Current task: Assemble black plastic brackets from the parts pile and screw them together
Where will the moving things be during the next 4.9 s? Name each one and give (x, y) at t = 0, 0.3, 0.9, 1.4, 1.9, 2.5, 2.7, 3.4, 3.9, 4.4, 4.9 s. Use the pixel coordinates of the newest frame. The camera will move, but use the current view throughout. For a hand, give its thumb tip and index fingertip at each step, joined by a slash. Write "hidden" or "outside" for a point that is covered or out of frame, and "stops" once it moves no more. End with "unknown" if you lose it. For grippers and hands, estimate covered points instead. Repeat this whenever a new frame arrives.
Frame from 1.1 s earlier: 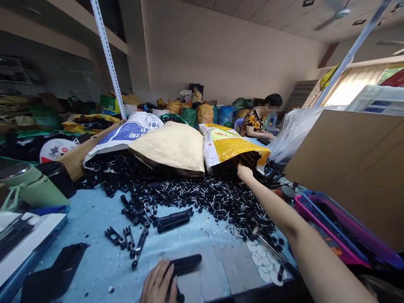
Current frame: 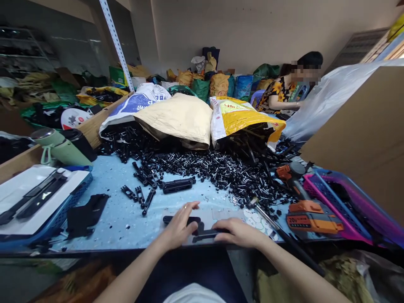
black plastic channel bracket body: (181, 221) (181, 220) (178, 222) (189, 215) (189, 215) (189, 215) (189, 215) (188, 215) (189, 215) (189, 217) (189, 219)
long black plastic arm: (211, 233) (213, 231) (206, 223) (215, 222) (216, 222) (216, 222) (216, 222) (216, 222) (216, 222) (215, 219) (199, 225)
small black-headed metal pin: hidden hidden hidden hidden hidden (204, 184) (208, 191) (203, 203) (207, 210) hidden hidden
small black-headed metal pin: hidden hidden hidden hidden hidden hidden hidden hidden hidden (188, 199) (181, 194)
left hand: (203, 229)/(203, 209) (204, 240)/(201, 215) (202, 234)/(197, 218) (191, 167)/(189, 163) (174, 179)/(176, 176) (170, 212)/(175, 216) (169, 215)/(176, 219) (174, 216)/(181, 211) (176, 217)/(181, 209) (197, 225)/(196, 226) (189, 227)/(185, 238)
right hand: (214, 237)/(212, 235) (211, 235)/(214, 231) (209, 226)/(212, 221) (215, 210)/(214, 206) (206, 182)/(204, 182) (206, 189)/(202, 186) (207, 191)/(203, 190) (205, 204)/(204, 202) (209, 211)/(206, 212) (208, 214)/(202, 203) (187, 197)/(181, 194)

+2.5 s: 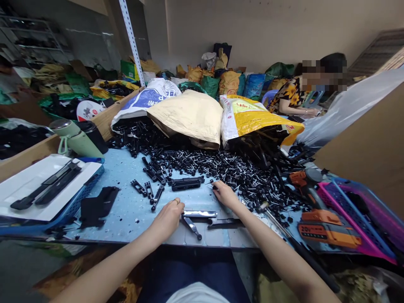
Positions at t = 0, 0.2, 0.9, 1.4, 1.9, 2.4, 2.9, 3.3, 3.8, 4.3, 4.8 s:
black plastic channel bracket body: (199, 214) (199, 214) (199, 215) (200, 215) (199, 216) (199, 219) (198, 220) (195, 221) (194, 222) (196, 220) (198, 221)
long black plastic arm: (225, 223) (225, 223) (225, 223) (225, 223) (229, 223) (220, 229) stops
small black-headed metal pin: (213, 184) (217, 191) (214, 204) (217, 211) hidden hidden hidden hidden hidden hidden hidden
small black-headed metal pin: hidden hidden hidden hidden (198, 199) (190, 193) (187, 198) (182, 211) hidden hidden hidden
left hand: (180, 210)/(184, 214) (179, 213)/(185, 218) (184, 214)/(190, 210) (186, 216)/(191, 208) (207, 226)/(206, 226) (198, 226)/(193, 237) (195, 228)/(192, 236) (194, 230)/(191, 236) (193, 231)/(191, 235) (192, 232)/(191, 235) (192, 228)/(190, 234)
right hand: (215, 189)/(211, 186) (217, 192)/(212, 190) (216, 205)/(215, 203) (220, 212)/(216, 213) (218, 215)/(212, 203) (196, 196)/(189, 192) (187, 195)/(185, 195) (185, 211)/(182, 211) (184, 216)/(180, 216) (186, 221)/(178, 218) (188, 222)/(180, 213)

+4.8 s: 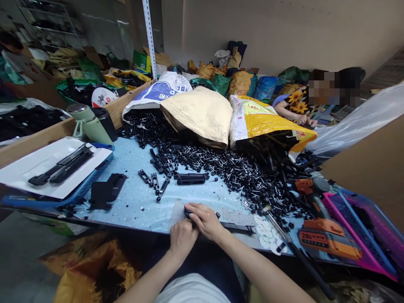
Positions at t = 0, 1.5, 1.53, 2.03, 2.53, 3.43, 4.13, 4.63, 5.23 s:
black plastic channel bracket body: (201, 215) hidden hidden (193, 204) (191, 185) stops
black plastic channel bracket body: hidden hidden hidden hidden hidden (205, 211) (206, 200) (206, 210) (199, 212)
short black forked link: hidden hidden hidden hidden (160, 162) (168, 195) (193, 202) (194, 198) (190, 229)
left hand: (194, 222)/(192, 228) (210, 243)/(210, 248) (208, 251)/(212, 259) (199, 210)/(203, 200) (173, 163)/(170, 158) (179, 190)/(179, 184) (198, 206)/(201, 194) (193, 202)/(194, 189) (198, 213)/(205, 204)
right hand: (192, 215)/(185, 206) (238, 244)/(235, 255) (240, 248)/(234, 262) (209, 158)/(208, 156) (207, 132)/(206, 132) (215, 213)/(213, 200) (205, 205)/(200, 190) (204, 202)/(201, 187) (267, 158)/(271, 151)

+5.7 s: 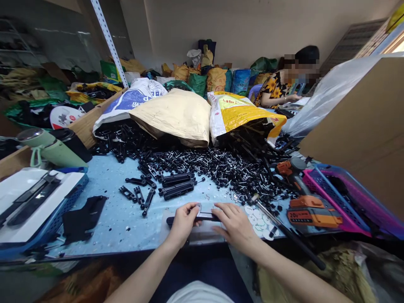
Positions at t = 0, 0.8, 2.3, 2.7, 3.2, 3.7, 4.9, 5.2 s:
black plastic channel bracket body: (183, 221) (181, 222) (196, 216) (196, 215) (195, 219) (194, 217) (184, 220) (181, 221)
long black plastic arm: (211, 217) (210, 222) (219, 225) (219, 225) (223, 223) (230, 224) hidden hidden
left hand: (199, 205)/(201, 203) (203, 230)/(200, 215) (180, 216)/(186, 210) (180, 215)/(184, 207) (211, 230)/(211, 214) (190, 226)/(188, 233) (182, 272)/(207, 263) (194, 232)/(192, 212)
right hand: (215, 226)/(212, 217) (214, 225)/(217, 219) (216, 208)/(211, 207) (212, 211)/(209, 211) (218, 227)/(210, 214) (182, 222)/(174, 213) (217, 239)/(196, 239) (190, 176)/(187, 176)

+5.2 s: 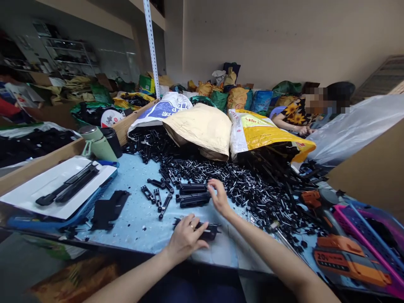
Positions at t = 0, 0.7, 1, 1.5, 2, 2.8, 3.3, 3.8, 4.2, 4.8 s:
black plastic channel bracket body: (197, 230) (190, 204) stops
black plastic channel bracket body: hidden (186, 145) (190, 187) (213, 218) (215, 218) (206, 226) (203, 228) (201, 230) (214, 231) (214, 231)
short black forked link: hidden hidden (164, 157) (197, 205) (203, 210) (199, 247) (201, 246) (203, 245) stops
long black plastic arm: hidden hidden hidden hidden hidden (273, 166) (234, 242) (230, 241) (240, 242) (242, 247)
left hand: (209, 245)/(209, 223) (163, 162)/(161, 160) (168, 156)/(166, 154) (198, 207)/(202, 197) (203, 214)/(206, 200) (204, 227)/(213, 221) (213, 231)/(220, 223) (222, 248)/(218, 229) (232, 218)/(231, 209) (222, 196)/(223, 196)
right hand: (210, 186)/(207, 185) (193, 151)/(185, 147) (204, 195)/(204, 189) (211, 212)/(207, 202) (217, 220)/(213, 203) (271, 172)/(271, 167) (235, 250)/(236, 245) (232, 245)/(232, 241) (239, 245)/(239, 241) (243, 201)/(240, 201)

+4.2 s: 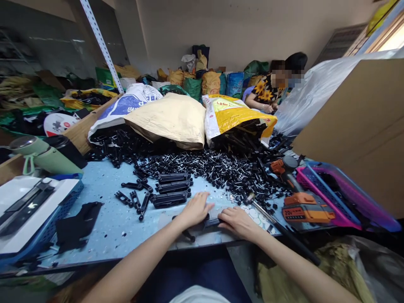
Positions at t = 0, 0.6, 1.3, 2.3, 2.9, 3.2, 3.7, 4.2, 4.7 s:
black plastic channel bracket body: (191, 219) (191, 219) (193, 220) (194, 218) (182, 215) (176, 213) (172, 214) stops
black plastic channel bracket body: hidden hidden hidden hidden hidden hidden hidden (179, 166) (203, 223)
left hand: (211, 203)/(210, 195) (199, 185)/(201, 184) (177, 216)/(179, 215) (202, 231)/(202, 215) (178, 265)/(188, 227) (178, 220)/(180, 210) (121, 158)/(117, 159) unknown
right hand: (219, 226)/(220, 221) (221, 185)/(219, 185) (212, 213)/(209, 212) (214, 233)/(212, 215) (185, 211)/(179, 202) (173, 159)/(171, 155) (159, 140)/(160, 140) (177, 175)/(175, 169) (204, 230)/(200, 212)

